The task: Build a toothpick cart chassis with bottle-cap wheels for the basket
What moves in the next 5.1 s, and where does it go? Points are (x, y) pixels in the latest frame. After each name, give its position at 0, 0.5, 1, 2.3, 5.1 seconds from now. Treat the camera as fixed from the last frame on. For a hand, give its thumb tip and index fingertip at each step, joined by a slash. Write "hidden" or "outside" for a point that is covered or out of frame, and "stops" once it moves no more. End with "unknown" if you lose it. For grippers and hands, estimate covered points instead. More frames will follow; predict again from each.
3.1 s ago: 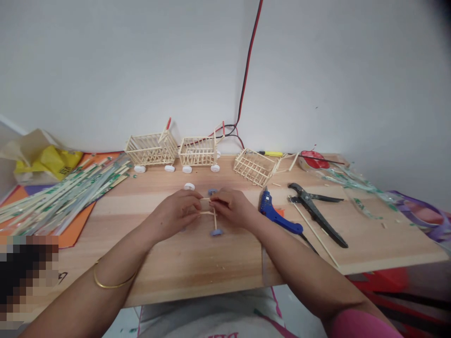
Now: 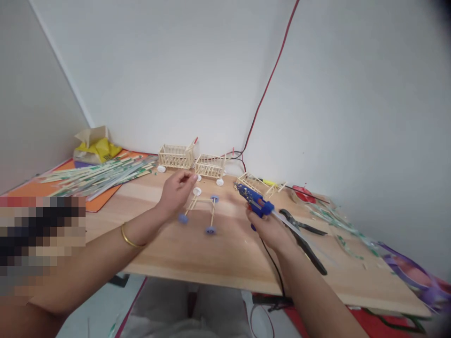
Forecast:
stick axle with blue and white wheels: (191, 205) (191, 205) (191, 205) (193, 204) (172, 193)
blue hot glue gun: (254, 200) (236, 199) (236, 200) (239, 205) hidden
left hand: (196, 177)/(195, 183) (204, 184)/(201, 189) (206, 216)/(213, 195) (206, 212)/(210, 203) (211, 206)/(215, 202)
right hand: (247, 212)/(244, 209) (225, 205)/(227, 204) (227, 206)/(228, 206) (231, 213)/(230, 210) unknown

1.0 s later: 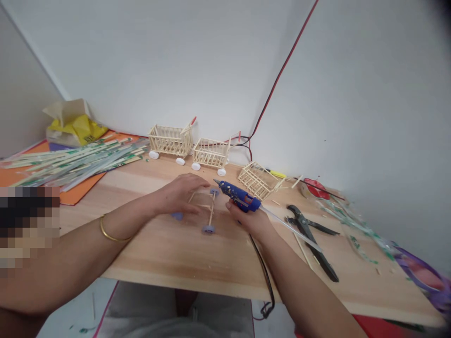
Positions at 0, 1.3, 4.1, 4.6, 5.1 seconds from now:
stick axle with two blue wheels: (211, 211) (211, 211) (217, 205) (226, 200) (228, 201)
stick axle with blue and white wheels: (189, 200) (188, 199) (164, 184) stops
blue hot glue gun: (240, 196) (243, 203) hidden (244, 190) (247, 189)
left hand: (203, 213)/(213, 188) (204, 208)/(208, 197) (209, 202)/(214, 197) (197, 180)/(200, 181) (210, 193)/(210, 183)

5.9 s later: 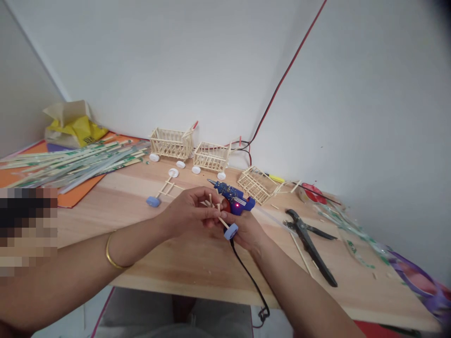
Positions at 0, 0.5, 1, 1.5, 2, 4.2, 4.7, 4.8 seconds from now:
stick axle with two blue wheels: (217, 215) (204, 198) (206, 201) (201, 199) (211, 222) (204, 196) stops
blue hot glue gun: (235, 197) (247, 198) (237, 199) (248, 195) (237, 206) (249, 203) stops
left hand: (224, 213)/(218, 207) (212, 203)/(211, 200) (213, 206)/(217, 188) (207, 186)/(204, 192) (221, 212)/(220, 212) (208, 190)/(207, 192) stops
right hand: (220, 214)/(223, 209) (225, 207)/(229, 201) (220, 204)/(225, 200) (231, 200)/(233, 198) (220, 211)/(224, 208) (231, 211)/(232, 212) unknown

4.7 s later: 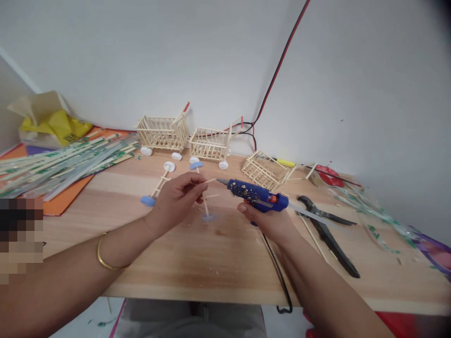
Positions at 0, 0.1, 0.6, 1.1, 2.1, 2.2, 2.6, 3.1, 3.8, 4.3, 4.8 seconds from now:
blue hot glue gun: (257, 196) (257, 196) (254, 195) (259, 200) (253, 201) (250, 203) (259, 198) stops
left hand: (207, 187)/(207, 186) (207, 187)/(207, 186) (207, 186)/(206, 186) (204, 181)/(202, 181) (204, 181)/(202, 182) (203, 180)/(202, 181) (203, 179)/(201, 180) (204, 181)/(202, 182) (202, 179)/(201, 181) (206, 186)/(206, 185) (206, 189)/(207, 188)

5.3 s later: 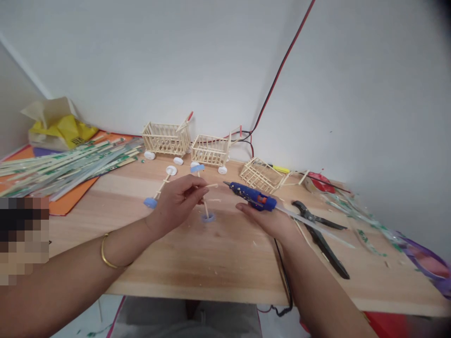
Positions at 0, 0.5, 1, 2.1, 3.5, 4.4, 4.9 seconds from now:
stick axle with two blue wheels: (204, 195) (189, 178) (154, 152) (178, 175) (190, 191) (186, 195) (187, 195)
stick axle with blue and white wheels: (162, 187) (162, 187) (162, 187) (194, 215) (217, 189) (216, 192) (216, 194)
blue hot glue gun: (252, 197) (243, 210) (233, 217) stops
left hand: (208, 190)/(207, 189) (192, 166)/(189, 167) (159, 142)/(158, 143) (186, 166)/(185, 167) (196, 183)/(193, 184) (194, 188)/(193, 188) (194, 188)/(192, 189)
right hand: (238, 205)/(246, 205) (247, 221)/(246, 212) (204, 199)/(198, 201) (207, 225)/(194, 225) (216, 194)/(210, 191) (214, 195)/(212, 195) (213, 196)/(212, 196)

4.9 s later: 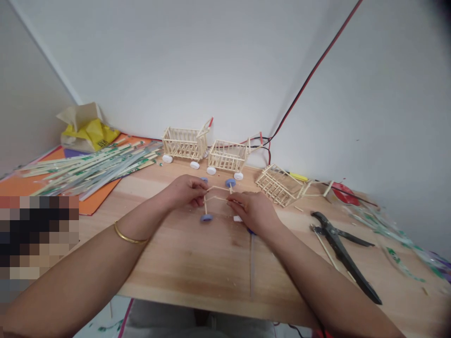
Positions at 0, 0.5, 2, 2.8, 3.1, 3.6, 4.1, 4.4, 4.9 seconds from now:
left hand: (212, 194)/(210, 194) (212, 195)/(210, 195) (202, 196)/(208, 198) (202, 198)/(207, 200) (201, 199)/(207, 197) (201, 175)/(196, 183) (194, 160)/(182, 172) (209, 165)/(187, 183) (247, 250)/(221, 260)
right hand: (231, 202)/(229, 202) (230, 202)/(228, 202) (215, 201)/(213, 189) (214, 201)/(211, 189) (216, 204)/(211, 189) (221, 205)/(216, 186) (264, 226)/(260, 225) (249, 250)/(246, 231) (253, 287)/(250, 286)

